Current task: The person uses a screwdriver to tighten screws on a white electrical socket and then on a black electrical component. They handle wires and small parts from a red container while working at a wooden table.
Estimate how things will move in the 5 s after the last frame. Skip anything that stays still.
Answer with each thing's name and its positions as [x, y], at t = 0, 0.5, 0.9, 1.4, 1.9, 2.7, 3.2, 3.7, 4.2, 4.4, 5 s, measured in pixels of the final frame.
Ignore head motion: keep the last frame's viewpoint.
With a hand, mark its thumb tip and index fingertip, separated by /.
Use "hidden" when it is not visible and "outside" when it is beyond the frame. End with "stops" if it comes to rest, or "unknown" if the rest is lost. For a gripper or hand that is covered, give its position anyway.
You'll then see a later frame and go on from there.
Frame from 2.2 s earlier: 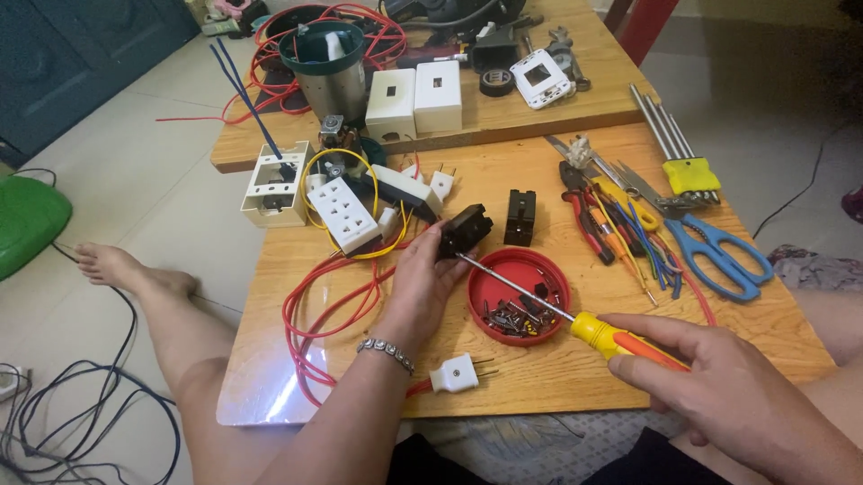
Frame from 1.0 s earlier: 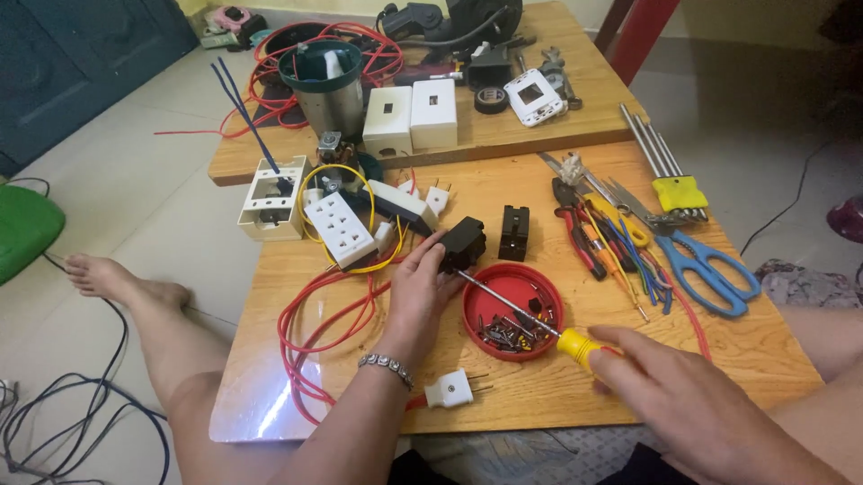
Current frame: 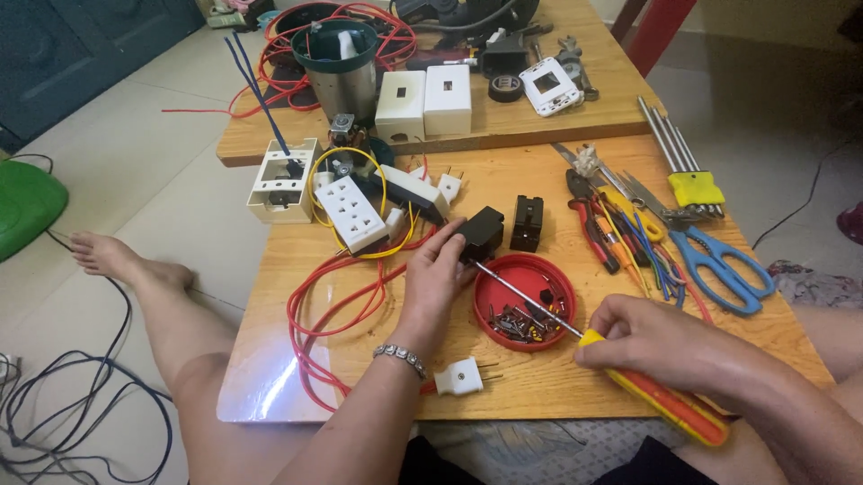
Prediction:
black electrical switch block: [481, 233] [479, 232] [477, 232] [480, 232] [475, 232] [469, 235] [472, 229] [462, 236] stops
yellow and red screwdriver: [596, 345] [597, 348] [554, 311] [542, 301] [530, 291] [594, 311] [584, 277] stops
left hand: [457, 240]/[466, 221] [456, 241]/[463, 221] [452, 239]/[453, 219] [455, 237]/[456, 216] [453, 239]/[453, 219] [437, 233]/[450, 219] [444, 240]/[455, 215] [432, 238]/[446, 231] [442, 244]/[459, 244] stops
right hand: [582, 358]/[597, 357] [564, 327]/[576, 358] [567, 330]/[570, 335] [554, 322]/[554, 327] [557, 302]/[552, 318] [565, 237]/[565, 247] [639, 230]/[639, 229] [655, 247]/[665, 254] [681, 239]/[674, 246] [663, 250]/[662, 244] [648, 244]/[659, 246]

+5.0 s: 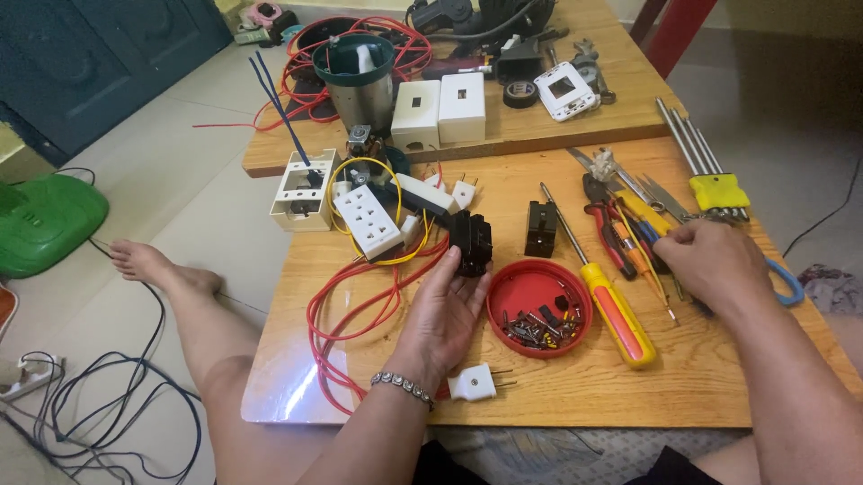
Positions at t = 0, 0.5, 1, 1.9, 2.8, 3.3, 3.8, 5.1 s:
black electrical switch block: [471, 242] [470, 241] [465, 237] [479, 227] [478, 222] [484, 218] [485, 213] [478, 220]
short blue wire: hidden hidden [612, 256] [516, 318] [523, 306] [526, 299] [528, 294] [509, 312]
short blue wire: hidden hidden [620, 257] [530, 317] [528, 298] [548, 304] [540, 296] hidden
left hand: [455, 253]/[473, 248] [454, 250]/[472, 246] [453, 242]/[471, 243] [461, 230]/[484, 237] [461, 223]/[493, 237] [475, 224]/[476, 224] [480, 224]/[477, 209] [472, 233]/[477, 235]
right hand: [664, 247]/[676, 249] [661, 240]/[670, 240] [599, 223]/[592, 229] [505, 287]/[522, 272] [507, 283]/[536, 273] [513, 273]/[528, 263] [512, 275]/[531, 258] [561, 256]/[577, 242]

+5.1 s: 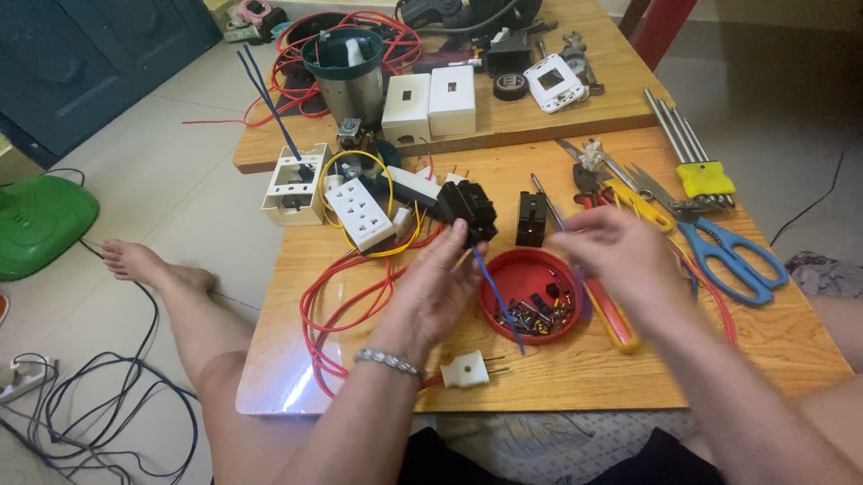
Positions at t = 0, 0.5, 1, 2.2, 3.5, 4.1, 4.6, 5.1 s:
black electrical switch block: [468, 210] [470, 224] [479, 226] [486, 224] [491, 243] [509, 239] stops
short blue wire: [500, 300] [450, 306] [444, 306] [444, 304] [446, 325] [460, 289] [471, 259] [401, 310]
short blue wire: hidden [652, 309] [621, 252] stops
black electrical switch block: [531, 218] [531, 218] [528, 205] [545, 163] stops
round red container of screws: [530, 296] [530, 296] [530, 296] [560, 263] [496, 191] stops
left hand: [462, 223]/[468, 225] [460, 232]/[462, 234] [475, 238]/[461, 226] [500, 247]/[470, 222] [485, 273]/[483, 244] [499, 277]/[488, 240] [474, 270]/[474, 253] [469, 266]/[473, 257]
right hand: [549, 243]/[565, 229] [619, 243]/[634, 236] [509, 231]/[507, 211] [596, 236]/[596, 241] [549, 215]/[534, 198] [512, 256]/[520, 214] [509, 259]/[520, 217] [505, 257]/[519, 214]

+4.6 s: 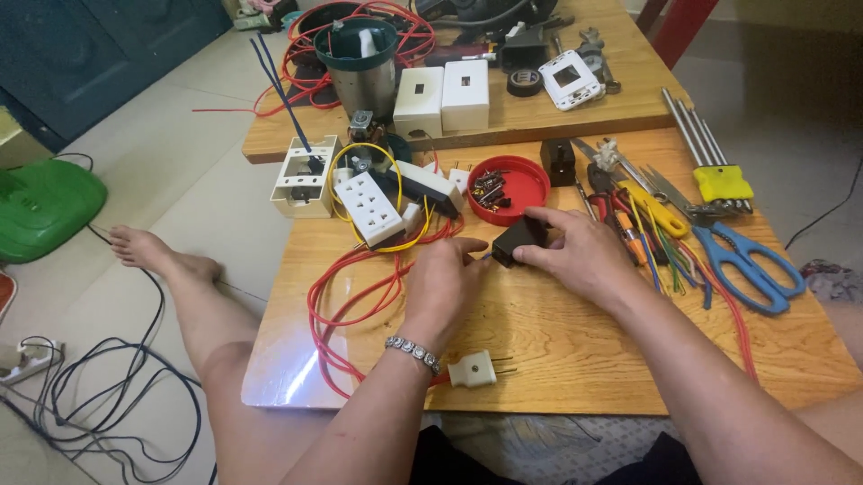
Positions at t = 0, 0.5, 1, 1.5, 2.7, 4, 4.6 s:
yellow and red screwdriver: [585, 201] [585, 201] [585, 201] [585, 201] [670, 302] [609, 361] [593, 369]
short blue wire: [481, 256] [410, 305] [414, 304] [413, 291] hidden hidden hidden
left hand: [484, 268]/[484, 250] [479, 263]/[483, 254] [480, 259]/[486, 252] [486, 258]/[490, 224] [485, 250]/[504, 227] [487, 244]/[503, 226] [491, 240]/[505, 226]
right hand: [520, 258]/[532, 216] [515, 256]/[531, 212] [516, 258]/[532, 212] [513, 257]/[531, 212] [688, 338]/[671, 334] [624, 371]/[609, 390] [599, 406]/[599, 392]

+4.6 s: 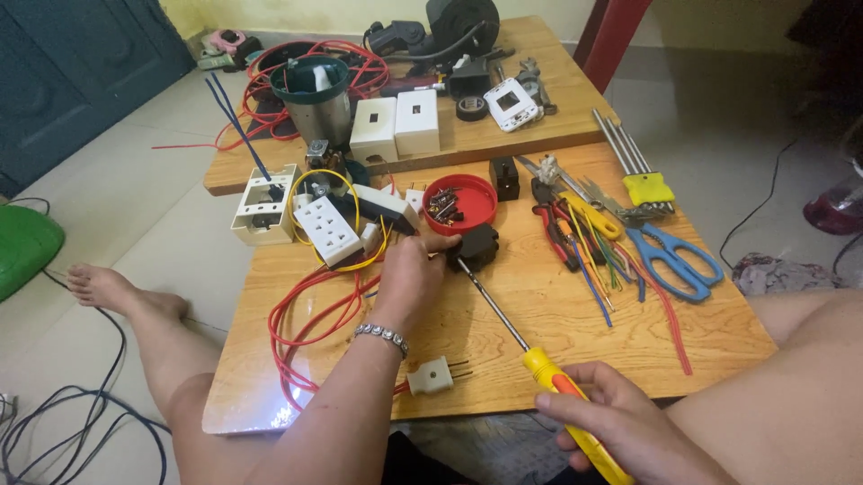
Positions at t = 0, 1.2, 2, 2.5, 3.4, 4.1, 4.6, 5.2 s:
left hand: [440, 254]/[453, 240] [434, 262]/[451, 242] [432, 262]/[450, 242] [434, 263]/[450, 244] [433, 264]/[450, 243] [430, 263]/[449, 243] [430, 265]/[448, 251] [433, 270]/[449, 254]
right hand: [547, 398]/[550, 387] [574, 361]/[545, 404] [567, 375]/[541, 404] [578, 370]/[549, 399] [557, 389]/[547, 380] [562, 399]/[550, 386] [563, 402]/[549, 387] [562, 404]/[548, 395]

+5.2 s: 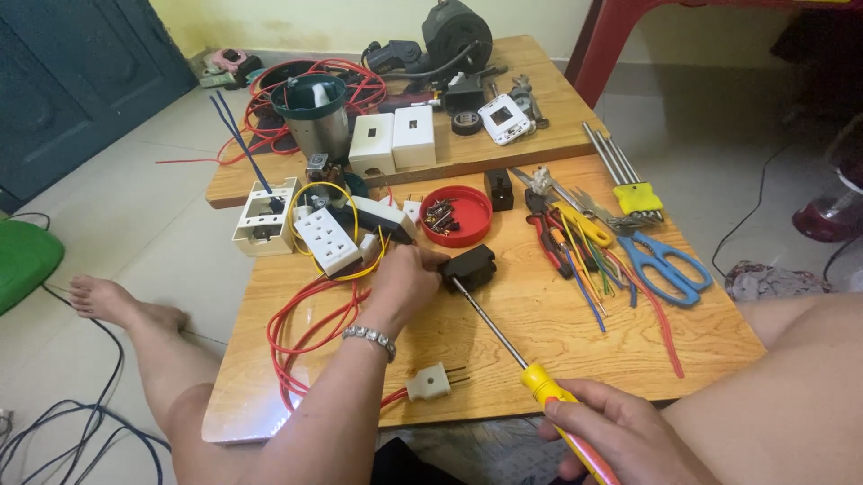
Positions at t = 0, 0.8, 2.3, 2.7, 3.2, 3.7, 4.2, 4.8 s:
black electrical switch block: [468, 268] [453, 259] [458, 265] stops
yellow and red screwdriver: [541, 384] [521, 368] [532, 377] stops
left hand: [430, 277]/[445, 262] [414, 270]/[427, 257] [416, 277]/[433, 262] [420, 277]/[433, 261] [418, 280]/[434, 263] [420, 282]/[436, 267] [417, 281]/[434, 264] [420, 280]/[442, 266]
right hand: [557, 406]/[543, 399] [543, 379]/[532, 376] [563, 379]/[526, 399] [548, 398]/[538, 427] [559, 385]/[533, 404] [562, 385]/[528, 401] [553, 408]/[541, 386] [559, 387]/[534, 394]

